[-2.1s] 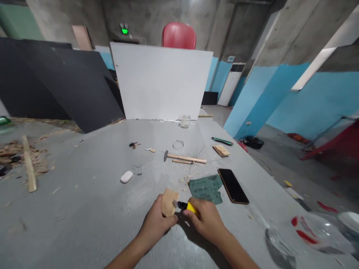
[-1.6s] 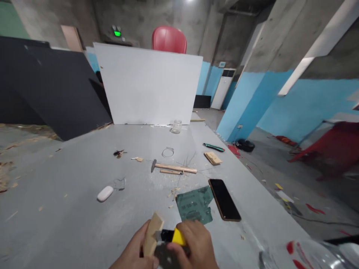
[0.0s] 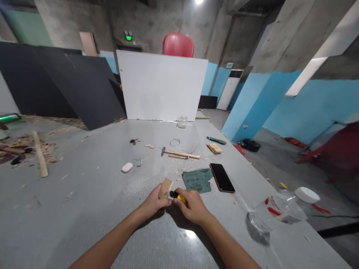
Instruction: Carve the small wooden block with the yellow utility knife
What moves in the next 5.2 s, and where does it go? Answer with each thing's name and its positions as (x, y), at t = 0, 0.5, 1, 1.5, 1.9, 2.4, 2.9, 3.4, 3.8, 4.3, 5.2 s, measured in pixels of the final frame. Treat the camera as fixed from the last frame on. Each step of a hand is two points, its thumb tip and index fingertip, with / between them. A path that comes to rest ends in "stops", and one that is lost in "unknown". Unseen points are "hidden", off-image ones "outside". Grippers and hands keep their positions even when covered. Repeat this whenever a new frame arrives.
small wooden block: (165, 189) (169, 195) (164, 189) (178, 218) (170, 197) (166, 191) (165, 190) (175, 205) (167, 192) stops
yellow utility knife: (179, 197) (193, 182) (179, 197) (196, 177) (191, 184) (180, 199) (179, 198) (200, 177) (184, 191) (181, 198) (180, 201)
left hand: (170, 202)/(168, 193) (175, 208)/(173, 197) (171, 200)/(168, 193) (176, 236)/(178, 217) (177, 211)/(174, 198) (173, 205)/(171, 195) (167, 205)/(169, 192) (175, 225)/(178, 206) (175, 204)/(170, 196) (175, 204)/(172, 196) (173, 206)/(171, 196)
right hand: (173, 200)/(174, 199) (190, 181)/(189, 180) (174, 200)/(173, 199) (193, 178)/(192, 176) (187, 183)/(186, 182) (174, 201)/(174, 201) (174, 202)/(174, 200) (196, 175)/(196, 176) (179, 191)/(179, 191) (174, 200)/(175, 200) (174, 204)/(177, 207)

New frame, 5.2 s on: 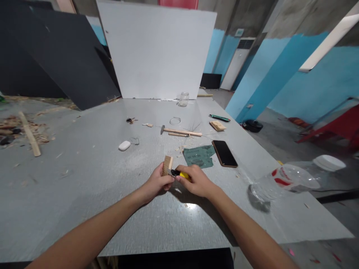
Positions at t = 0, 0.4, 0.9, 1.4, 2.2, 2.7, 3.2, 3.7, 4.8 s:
yellow utility knife: (181, 174) (181, 171) (181, 163) (185, 166) (179, 174) (179, 175) (179, 173) (181, 164) (177, 173)
right hand: (175, 177)/(179, 180) (176, 173)/(178, 172) (179, 161)/(180, 159) (179, 166)/(181, 166) (173, 179)/(174, 176) (173, 179)/(174, 177) (174, 176)/(175, 178) (177, 166)/(179, 166) (171, 176)/(174, 179)

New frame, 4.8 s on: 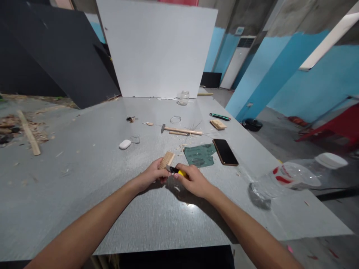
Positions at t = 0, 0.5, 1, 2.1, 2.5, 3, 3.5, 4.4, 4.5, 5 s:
small wooden block: (167, 161) (170, 163) (170, 161) (169, 164) (180, 186) (170, 167) (170, 164) (169, 163) (169, 163) (169, 167)
yellow utility knife: (178, 172) (185, 162) (184, 161) (180, 174) (213, 144) (185, 160) (185, 163) (181, 172) (181, 171) (214, 145)
left hand: (172, 174)/(170, 167) (175, 182)/(173, 174) (172, 172)/(172, 172) (173, 182)/(172, 171) (177, 199)/(179, 185) (174, 182)/(173, 172) (175, 180)/(173, 170) (171, 182)/(173, 169) (170, 181)/(172, 169) (171, 185)/(172, 174)
right hand: (173, 175)/(176, 178) (184, 159)/(184, 159) (179, 161)/(180, 162) (175, 178)/(176, 177) (207, 144)/(205, 148) (179, 161)/(181, 164) (179, 164)/(181, 166) (175, 176)/(178, 175) (175, 175)/(179, 173) (210, 143)/(210, 149)

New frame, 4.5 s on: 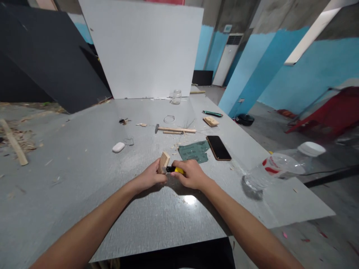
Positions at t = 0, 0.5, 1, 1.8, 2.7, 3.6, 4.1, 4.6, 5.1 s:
small wooden block: (163, 163) (163, 166) (163, 164) (163, 164) (159, 162) (163, 164) (162, 162) (167, 166) (172, 169)
yellow utility knife: (176, 170) (206, 142) (185, 157) (174, 173) (182, 154) (172, 174) (176, 172) (177, 169) (202, 146)
left hand: (165, 180)/(167, 168) (167, 184)/(167, 173) (168, 179)/(165, 169) (168, 181)/(167, 169) (162, 178)/(162, 167) (167, 182)/(167, 170) (171, 175)/(166, 167) unknown
right hand: (170, 174)/(174, 172) (203, 140)/(203, 146) (179, 156)/(181, 158) (167, 178)/(171, 178) (179, 155)/(180, 157) (167, 178)/(167, 175) (169, 176)/(174, 177) (171, 174)/(177, 174) (196, 143)/(195, 147)

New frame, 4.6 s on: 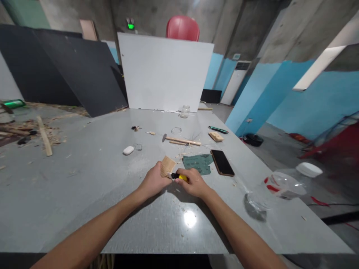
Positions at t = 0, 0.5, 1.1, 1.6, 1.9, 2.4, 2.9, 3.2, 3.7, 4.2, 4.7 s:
small wooden block: (171, 172) (176, 175) (168, 167) (169, 170) (167, 170) (169, 165) (169, 166) (169, 166) (168, 169) (170, 173) (165, 167)
yellow utility knife: (180, 176) (206, 157) (185, 163) (189, 169) (186, 173) (187, 173) (187, 173) (187, 173) (186, 173) (191, 168) (179, 177)
right hand: (175, 179)/(180, 181) (201, 154)/(199, 158) (181, 163)/(182, 165) (179, 164)/(178, 161) (176, 169)/(176, 171) (177, 167)/(178, 169) (177, 168)/(178, 169) (176, 168)/(178, 169) (176, 168)/(177, 170) (182, 163)/(183, 166) (176, 179)/(177, 180)

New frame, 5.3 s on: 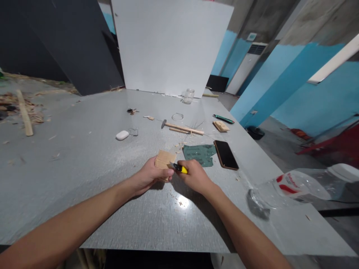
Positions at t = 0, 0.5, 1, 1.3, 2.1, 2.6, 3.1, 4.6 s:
yellow utility knife: (181, 168) (183, 165) (188, 151) (188, 155) (177, 165) (187, 151) (178, 162) (184, 166)
left hand: (176, 172)/(173, 165) (180, 174)/(174, 163) (178, 177)/(174, 168) (177, 171)/(171, 161) (169, 165)/(166, 159) (177, 197)/(176, 180) unknown
right hand: (179, 172)/(180, 176) (182, 166)/(180, 162) (191, 151)/(190, 150) (185, 154)/(186, 156) (171, 165)/(176, 173) (188, 153)/(188, 157) (173, 161)/(176, 166) (175, 169)/(181, 173)

